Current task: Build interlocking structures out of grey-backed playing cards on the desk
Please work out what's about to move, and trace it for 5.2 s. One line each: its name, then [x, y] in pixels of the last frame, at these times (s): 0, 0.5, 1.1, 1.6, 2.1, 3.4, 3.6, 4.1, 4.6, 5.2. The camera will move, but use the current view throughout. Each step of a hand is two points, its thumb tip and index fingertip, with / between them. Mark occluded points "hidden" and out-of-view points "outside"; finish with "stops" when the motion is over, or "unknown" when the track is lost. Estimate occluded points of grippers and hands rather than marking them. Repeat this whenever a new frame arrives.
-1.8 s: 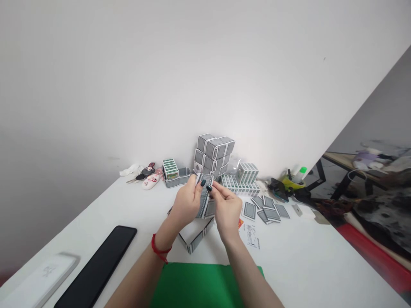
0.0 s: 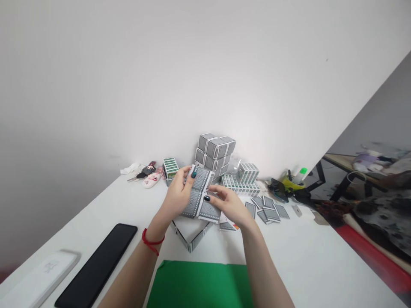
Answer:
interlocked grey playing-card panel: [201, 195] [200, 195] [212, 178] [199, 184] [191, 187] [184, 187] [181, 187] [183, 190] stops
folded grey-backed playing card: hidden hidden hidden hidden hidden [227, 175] [223, 181] [221, 184] stops
left hand: [193, 175]/[193, 169] [192, 177]/[191, 166] [194, 175]/[196, 182] [199, 179]/[199, 173] [194, 181]/[194, 176] [186, 182]/[187, 172] [185, 182]/[189, 173] [186, 186]/[190, 175] stops
right hand: [208, 197]/[204, 189] [203, 198]/[201, 191] [220, 181]/[218, 176] [223, 180]/[218, 179] [219, 181]/[211, 186] [240, 183]/[232, 175] [235, 180]/[233, 173] stops

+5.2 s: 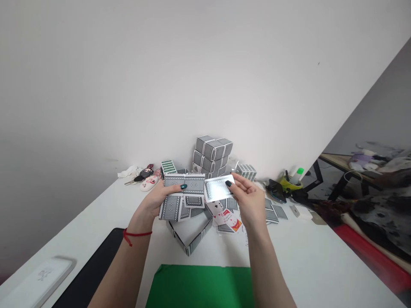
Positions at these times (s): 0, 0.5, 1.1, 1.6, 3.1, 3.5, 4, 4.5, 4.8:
right hand: [230, 182]/[232, 175] [235, 181]/[238, 173] [222, 185]/[221, 185] [222, 183]/[221, 183] [216, 185]/[214, 184] [213, 188]/[211, 187] [216, 191]/[216, 197] [216, 191]/[219, 199] [217, 192]/[220, 199]

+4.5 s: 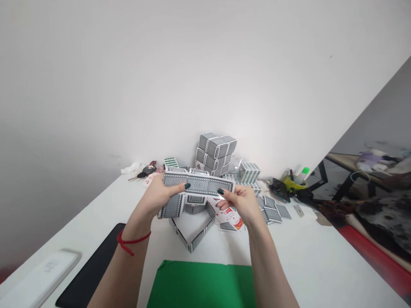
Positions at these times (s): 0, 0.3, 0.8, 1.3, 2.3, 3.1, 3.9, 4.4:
folded grey-backed playing card: [219, 187] [219, 187] [219, 187] [219, 188] [219, 188] [211, 188] [208, 186] [201, 184]
right hand: [219, 190]/[221, 197] [219, 191]/[222, 197] [218, 191]/[221, 198] [220, 191]/[222, 198] [220, 192]/[221, 198] [221, 188]/[220, 196] [219, 185]/[217, 189] [210, 187]/[212, 177]

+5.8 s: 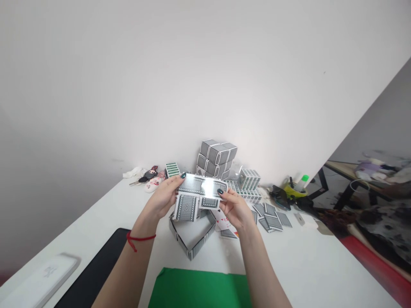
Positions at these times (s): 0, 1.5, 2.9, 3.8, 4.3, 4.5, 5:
interlocked grey playing-card panel: [199, 193] [193, 183] [181, 175] [185, 176] [188, 177] stops
folded grey-backed playing card: hidden [216, 206] [216, 192] [211, 193] [214, 191] stops
left hand: [187, 179]/[189, 181] [183, 180]/[184, 176] [170, 177]/[167, 173] unknown
right hand: [219, 193]/[221, 190] [219, 205]/[221, 202] [224, 191]/[226, 182] [217, 191]/[218, 186] [219, 188]/[222, 184] stops

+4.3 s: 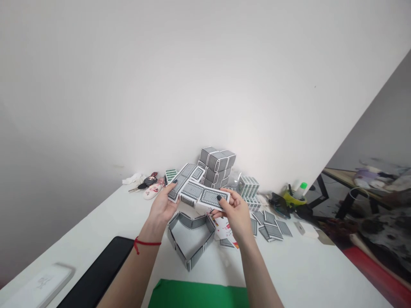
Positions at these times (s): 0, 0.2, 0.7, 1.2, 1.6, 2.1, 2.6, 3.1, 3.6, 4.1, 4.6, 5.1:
interlocked grey playing-card panel: [188, 184] [188, 184] [191, 182] [193, 182] [196, 182] [198, 181] [198, 183] [194, 174] [204, 176] [205, 177] [202, 179] [203, 180]
folded grey-backed playing card: [214, 198] [214, 198] [213, 198] [210, 200] [209, 199] [208, 200] [211, 202] [209, 187] [214, 194] [216, 196] [212, 192] [215, 191]
left hand: [176, 185]/[173, 181] [176, 185]/[175, 180] [178, 185]/[179, 179] [181, 184]/[179, 179] [190, 186]/[188, 180] [194, 193]/[192, 184] [189, 198]/[195, 192] [196, 190]/[194, 183] [208, 197]/[206, 189] [206, 196]/[204, 188] [203, 193]/[201, 184] [203, 192]/[202, 185]
right hand: [219, 196]/[222, 191] [219, 195]/[223, 191] [217, 195]/[221, 192] [211, 199]/[212, 196] [212, 199]/[212, 198] [211, 201]/[213, 200] [214, 204]/[216, 204] [225, 195]/[225, 189] [219, 196]/[221, 189] [220, 197]/[223, 199] [222, 196]/[219, 191] [222, 195]/[223, 196]

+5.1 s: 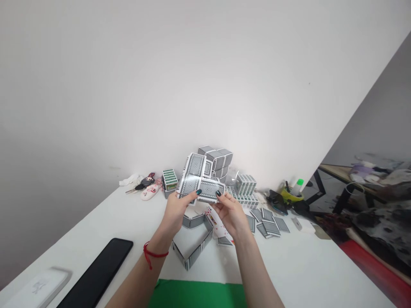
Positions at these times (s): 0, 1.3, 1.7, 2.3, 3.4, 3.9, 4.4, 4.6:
interlocked grey playing-card panel: [198, 180] [203, 200] [202, 201] [202, 193] [193, 222] [188, 229] stops
left hand: [199, 191]/[198, 184] [182, 183]/[192, 180] [185, 183]/[192, 178] [182, 181]/[190, 180] [177, 202]/[187, 199] [173, 212]/[183, 206] [173, 216]/[183, 208] [172, 216]/[183, 208]
right hand: [218, 194]/[219, 195] [222, 194]/[217, 195] [220, 192]/[213, 197] [220, 194]/[218, 183] [203, 228]/[205, 207] [196, 241]/[198, 214] [198, 242]/[198, 218] [198, 243]/[197, 219]

